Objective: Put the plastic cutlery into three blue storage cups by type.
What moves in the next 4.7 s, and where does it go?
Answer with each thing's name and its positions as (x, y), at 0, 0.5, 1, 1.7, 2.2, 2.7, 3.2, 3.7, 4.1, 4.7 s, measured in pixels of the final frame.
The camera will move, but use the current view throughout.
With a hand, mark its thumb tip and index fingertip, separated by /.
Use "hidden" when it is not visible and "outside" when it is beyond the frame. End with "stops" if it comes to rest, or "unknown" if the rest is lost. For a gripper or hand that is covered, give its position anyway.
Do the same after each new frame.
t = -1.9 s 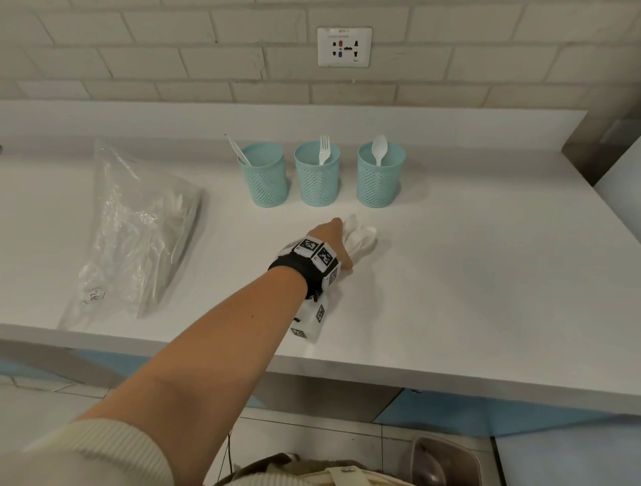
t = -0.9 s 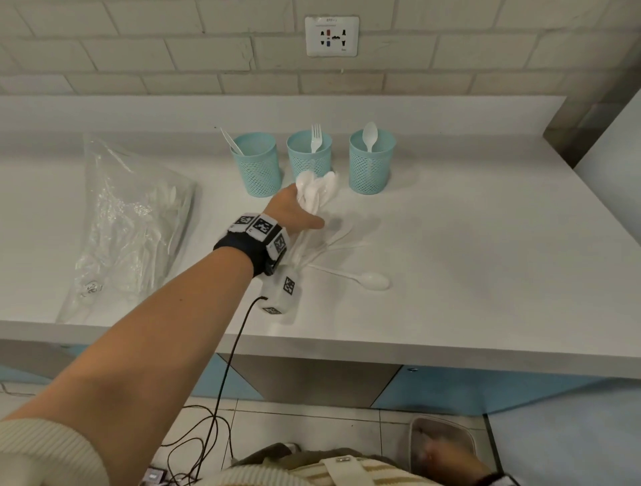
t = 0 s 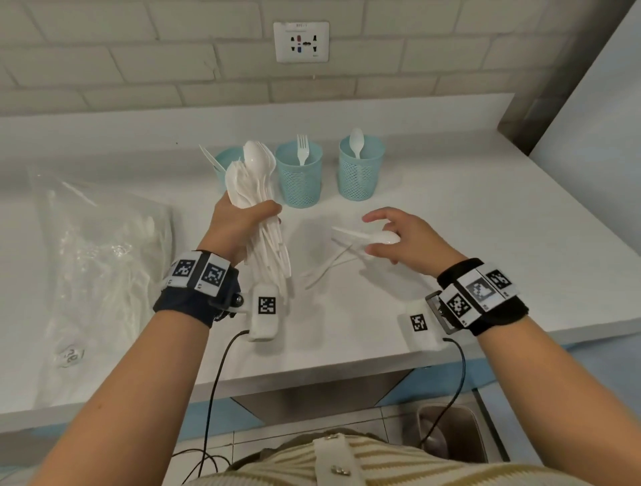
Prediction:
bunch of white plastic cutlery: (259, 208) (253, 207) (242, 206) (212, 218) (197, 210) (219, 204) (239, 203) (235, 201) (233, 201) (250, 193)
white plastic spoon: (369, 236) (361, 220) (357, 246) (323, 240) (266, 108) (249, 121) (249, 143) (254, 146) (265, 145) (334, 104)
white plastic knives: (333, 264) (333, 264) (325, 269) (302, 233) (249, 105) hidden hidden hidden hidden hidden
left hand: (278, 206)/(266, 188) (270, 202)/(259, 186) (258, 201)/(248, 185) (227, 211)/(220, 196) (211, 199)/(204, 187) (230, 193)/(223, 181) (251, 188)/(244, 172) (249, 177)/(245, 165) (239, 173)/(244, 166) (257, 172)/(250, 161)
right hand: (365, 247)/(363, 226) (350, 220)/(347, 221) (323, 252)/(350, 250) (318, 246)/(318, 251) (239, 113)/(247, 115) (217, 126)/(233, 130) (218, 156)/(236, 158) (235, 146)/(232, 158) (246, 151)/(235, 150) (322, 91)/(314, 83)

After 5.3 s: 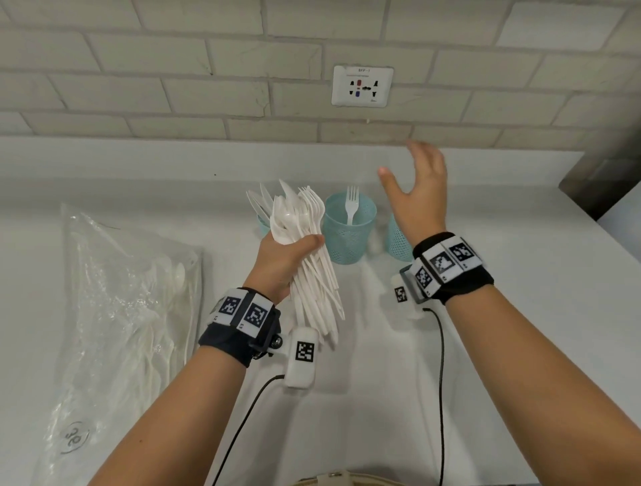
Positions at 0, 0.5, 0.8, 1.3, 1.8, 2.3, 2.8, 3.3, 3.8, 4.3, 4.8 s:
bunch of white plastic cutlery: (306, 256) (302, 253) (298, 251) (292, 251) (297, 246) (300, 246) (288, 245) (289, 246) (286, 245) (285, 249) (261, 249)
pair of white plastic forks: hidden (330, 223) (339, 209) (334, 226) (314, 213) (315, 163) (367, 151) hidden hidden hidden hidden
few white plastic knives: hidden hidden hidden hidden hidden hidden hidden hidden (313, 231) (317, 212) (297, 217)
left hand: (321, 238)/(314, 220) (319, 237)/(316, 216) (310, 231)/(302, 216) (311, 232)/(297, 216) (324, 234)/(306, 210) (321, 244)/(304, 223) (307, 237)/(291, 217) (304, 229)/(294, 211) (306, 225)/(298, 211) (301, 238)/(295, 212) (277, 235)/(271, 212)
right hand: (381, 169)/(401, 147) (317, 207)/(311, 206) (321, 219)/(325, 217) (312, 233)/(316, 233) (281, 220)/(302, 227) (311, 153)/(317, 171) (377, 133)/(371, 131) (328, 183)/(343, 159) (299, 200)/(305, 200) (284, 196)/(285, 200) (267, 215)/(262, 202)

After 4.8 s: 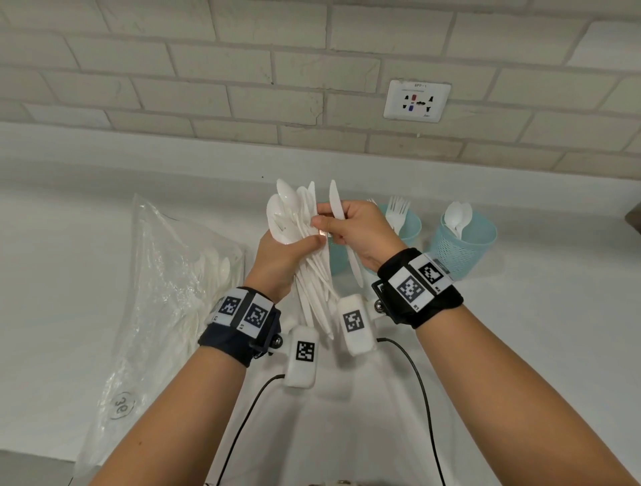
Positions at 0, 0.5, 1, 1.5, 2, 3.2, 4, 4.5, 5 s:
bunch of white plastic cutlery: (306, 253) (281, 242) (284, 250) (291, 249) (308, 253) (324, 253) stops
few white plastic knives: (344, 225) (342, 153) (335, 187) hidden hidden hidden hidden hidden hidden
left hand: (323, 241)/(319, 218) (299, 231)/(292, 222) (301, 238)/(294, 226) (311, 236)/(303, 217) (332, 239)/(328, 219) (348, 237)/(348, 215) (352, 241)/(344, 224) (350, 243)/(339, 221) (348, 243)/(346, 231)
right hand: (315, 220)/(311, 208) (340, 137)/(344, 119) (308, 200)/(316, 189) (318, 191)/(328, 172) (315, 219)/(314, 218) (342, 212)/(338, 212) (382, 198)/(405, 171) (371, 173)/(366, 177) (335, 207)/(344, 211)

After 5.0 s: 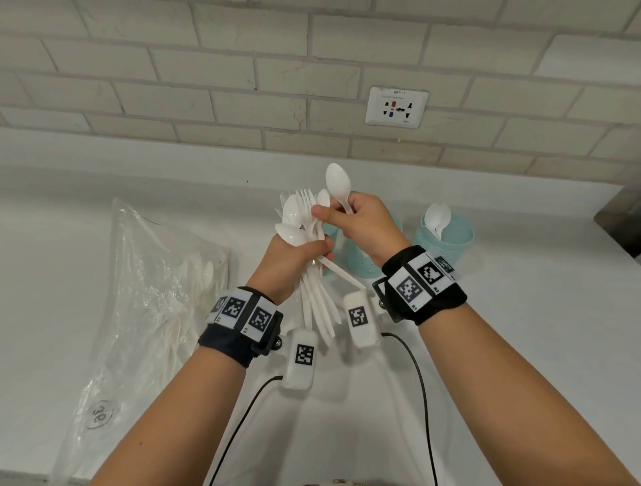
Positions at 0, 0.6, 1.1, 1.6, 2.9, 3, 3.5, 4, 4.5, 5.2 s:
bunch of white plastic cutlery: (309, 259) (320, 256) (322, 248) (307, 233) (318, 249) (315, 248) (312, 247) (318, 245) (321, 237) (338, 239)
pair of white plastic spoons: (345, 198) (470, 174) hidden hidden hidden hidden hidden hidden hidden hidden
pair of white plastic spoons: hidden hidden hidden hidden (338, 207) (347, 205) (342, 208) (352, 214) (491, 171) hidden
left hand: (330, 244)/(328, 233) (342, 239)/(338, 226) (349, 232)/(338, 213) (337, 218)/(321, 197) (344, 237)/(332, 226) (342, 235)/(328, 229) (331, 242)/(320, 230) (347, 234)/(339, 219) (346, 229)/(338, 231) (368, 247)/(357, 239)
right hand: (316, 209)/(325, 213) (481, 156)/(472, 152) (412, 195)/(430, 165) (303, 283)/(306, 274) (336, 200)/(333, 207) (353, 192)/(349, 198) (308, 219)/(323, 211) (356, 205)/(361, 212) (488, 176)/(492, 154) (366, 175)/(355, 176)

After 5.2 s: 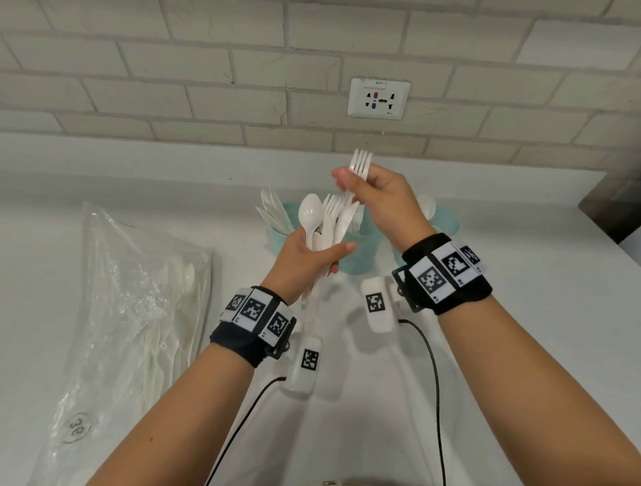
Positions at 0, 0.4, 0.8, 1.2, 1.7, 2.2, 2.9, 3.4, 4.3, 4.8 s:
bunch of white plastic cutlery: (320, 236) (317, 238) (314, 242) (302, 244) (304, 241) (312, 242) (313, 244) (320, 239) (307, 236) (289, 231)
few white plastic spoons: hidden hidden hidden hidden hidden (342, 158) (329, 209) (334, 200) (399, 169) (443, 149)
left hand: (351, 244)/(340, 236) (342, 245)/(333, 239) (342, 246)/(333, 247) (326, 233)/(320, 218) (331, 235)/(312, 204) (336, 250)/(305, 198) (333, 253)/(306, 189) (341, 242)/(338, 234) (319, 239)/(321, 245) (292, 199)/(308, 203)
right hand: (346, 169)/(335, 171) (330, 188)/(347, 210) (369, 163)/(367, 167) (383, 144)/(375, 147) (344, 181)/(372, 150) (356, 122)/(356, 124) (317, 229)/(313, 225) (316, 213)/(330, 210) (396, 159)/(395, 149) (438, 132)/(437, 121)

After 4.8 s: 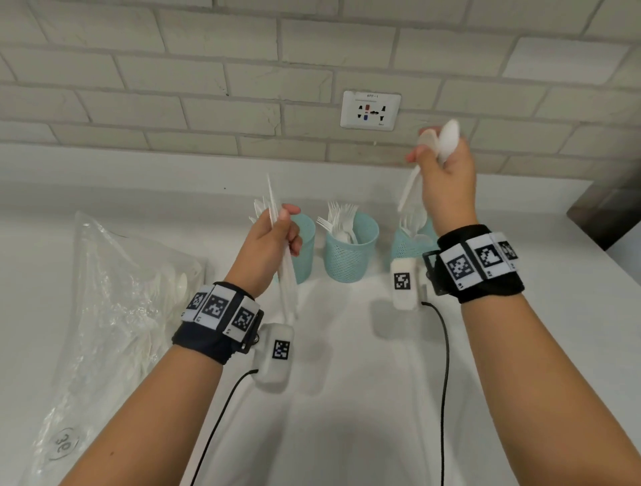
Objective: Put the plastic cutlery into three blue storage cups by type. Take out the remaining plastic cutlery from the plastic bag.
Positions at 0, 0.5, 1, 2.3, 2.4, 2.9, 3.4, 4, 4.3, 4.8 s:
bunch of white plastic cutlery: (281, 240) (269, 161) hidden hidden hidden hidden hidden hidden hidden hidden
clear plastic bag of cutlery: (128, 343) (128, 343) (128, 343) (284, 341) (310, 335) (348, 323) (331, 321) (331, 301) (341, 302) (333, 308)
few white plastic spoons: (431, 160) (428, 215) hidden hidden hidden hidden hidden hidden hidden hidden
left hand: (284, 209)/(299, 213) (269, 144)/(280, 138) (232, 204)/(211, 180) (332, 265)/(334, 261) (341, 291)/(336, 265) (258, 268)/(258, 273) (271, 233)/(271, 239) (219, 223)/(235, 214) (218, 227)/(240, 218) (243, 218)/(257, 207)
right hand: (425, 144)/(424, 134) (407, 216)/(425, 197) (355, 195)/(367, 169) (343, 264)/(347, 256) (384, 260)/(389, 253) (460, 265)/(486, 244) (275, 241)/(279, 228) (427, 255)/(426, 250) (460, 258)/(458, 253) (368, 273)/(363, 273)

